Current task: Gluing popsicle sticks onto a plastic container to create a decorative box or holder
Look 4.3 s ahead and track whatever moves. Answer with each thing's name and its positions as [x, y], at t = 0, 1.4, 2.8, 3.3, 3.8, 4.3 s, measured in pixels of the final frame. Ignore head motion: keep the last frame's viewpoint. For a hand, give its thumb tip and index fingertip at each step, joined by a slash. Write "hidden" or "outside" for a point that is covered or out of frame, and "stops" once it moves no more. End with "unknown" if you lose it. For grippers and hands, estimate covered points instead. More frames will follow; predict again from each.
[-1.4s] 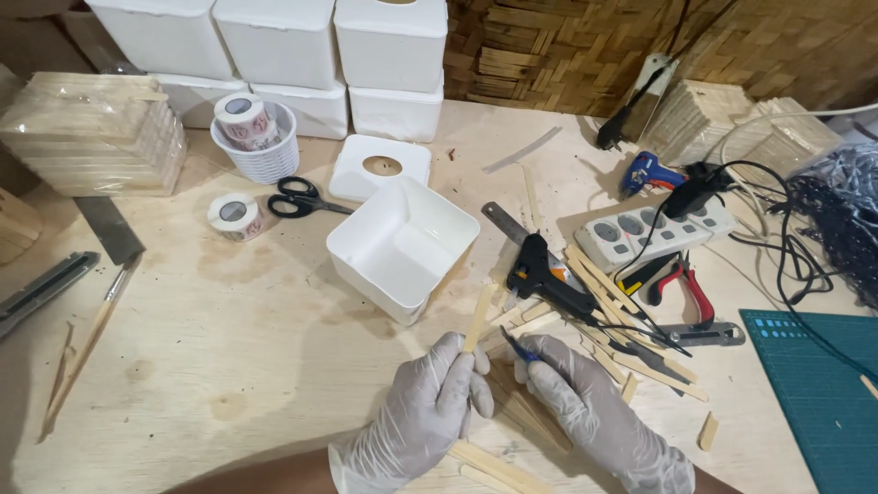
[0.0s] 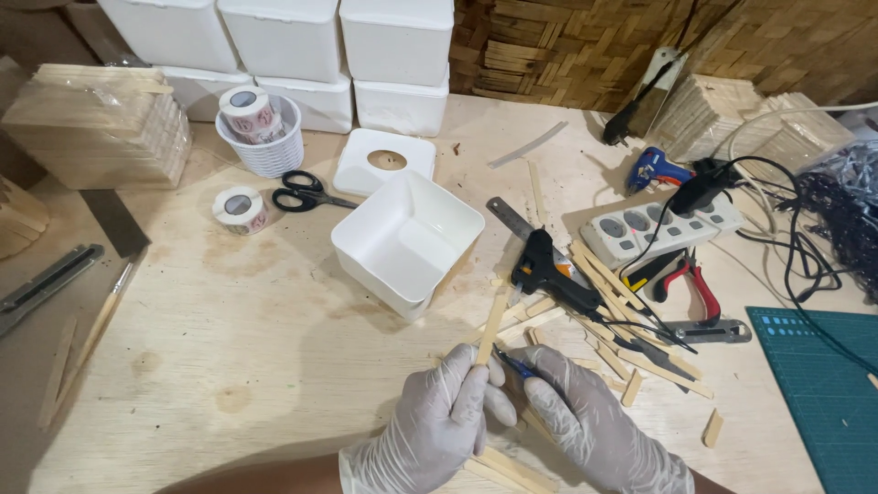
right hand: [528, 381]/[501, 363] [519, 396]/[514, 380] [514, 385]/[504, 379] [513, 392]/[511, 367] [515, 389]/[505, 375] [521, 389]/[528, 389]

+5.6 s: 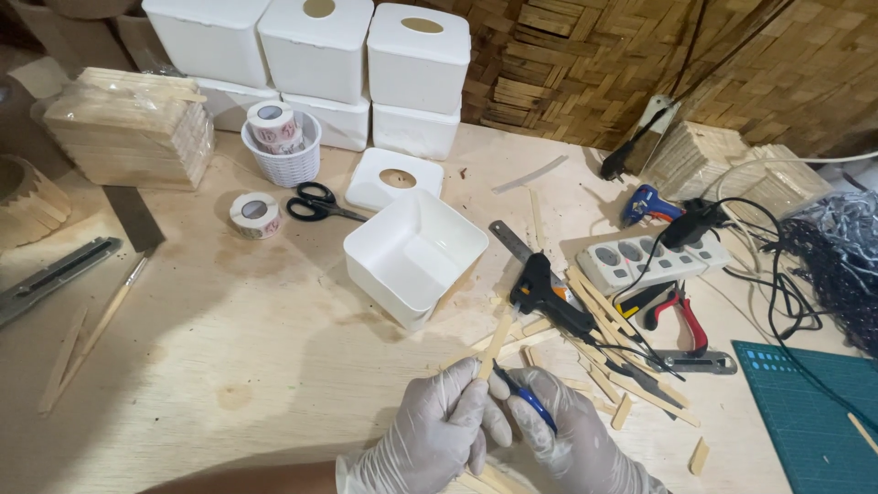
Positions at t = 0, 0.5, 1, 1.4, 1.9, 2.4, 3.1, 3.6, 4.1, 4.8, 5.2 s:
wooden popsicle stick: [492, 350] [493, 353] [493, 344] [484, 333] [483, 313] [490, 332] [489, 331] [488, 330] [493, 333] [496, 340] [498, 344]
blue-handled cutting pliers: [524, 394] [524, 395] [521, 389] [526, 383] [536, 370] [516, 375] [514, 374] [516, 373] [521, 379] [520, 383] [523, 391]
left hand: [484, 384]/[501, 400] [485, 383]/[496, 409] [485, 378]/[500, 396] [475, 360]/[488, 386] [465, 333]/[487, 357] [488, 361]/[493, 369] [485, 360]/[493, 369] [487, 359]/[493, 370] [489, 363]/[495, 373] [492, 369]/[499, 378] [493, 374]/[501, 380]
right hand: [512, 409]/[502, 378] [525, 401]/[508, 390] [519, 397]/[504, 374] [497, 417]/[517, 385] [533, 383]/[529, 385] [530, 391]/[499, 369] [529, 391]/[502, 372] [529, 391]/[502, 363] [525, 395]/[505, 363] [525, 396]/[503, 376] [522, 401]/[511, 390]

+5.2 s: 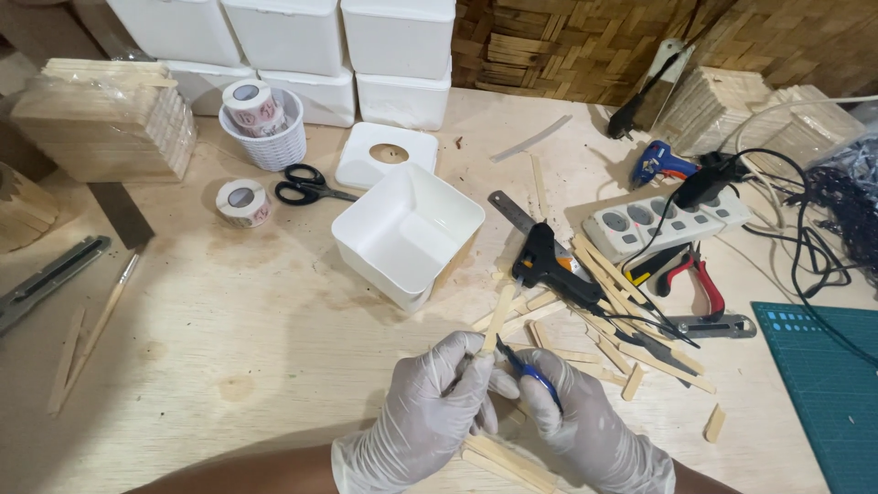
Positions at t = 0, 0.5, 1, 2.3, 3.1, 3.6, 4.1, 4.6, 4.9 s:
wooden popsicle stick: [495, 327] [494, 323] [504, 296] [488, 256] [490, 268] [493, 274] stops
blue-handled cutting pliers: [527, 370] [530, 369] [529, 334] [519, 298] [523, 313] [522, 315] [522, 317] [519, 318] [515, 320]
left hand: [491, 358]/[500, 364] [490, 352]/[500, 363] [493, 322]/[504, 334] [483, 282]/[492, 296] [485, 297]/[493, 313] [491, 304]/[498, 319] [488, 304]/[498, 317] [484, 305]/[495, 309] [486, 310]/[497, 320]
right hand: [525, 382]/[515, 370] [522, 374]/[517, 365] [530, 350]/[506, 311] [510, 309]/[519, 290] [521, 324]/[509, 315] [520, 328]/[510, 289] [519, 327]/[501, 289] [520, 332]/[502, 294] [517, 336]/[492, 292]

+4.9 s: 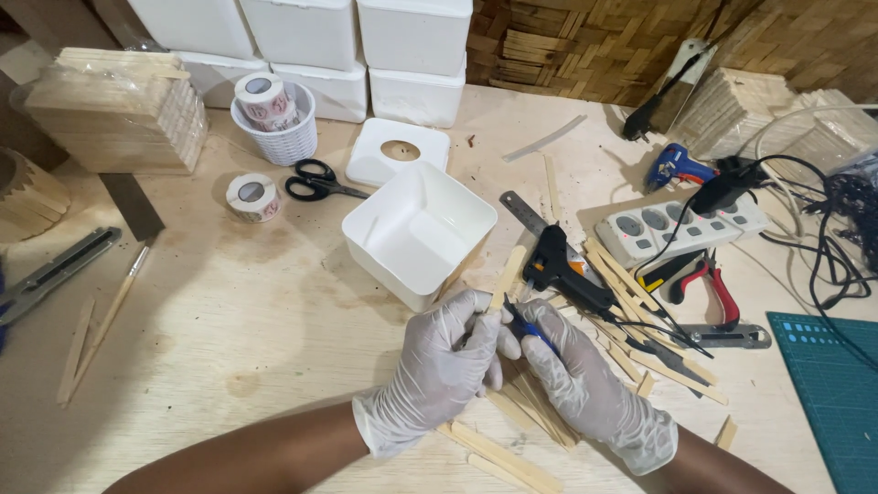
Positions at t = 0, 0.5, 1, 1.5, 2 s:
right hand: [527, 343]/[502, 297] [535, 344]/[499, 323] [531, 349]/[502, 321] [531, 346]/[512, 327] [525, 345]/[527, 322]

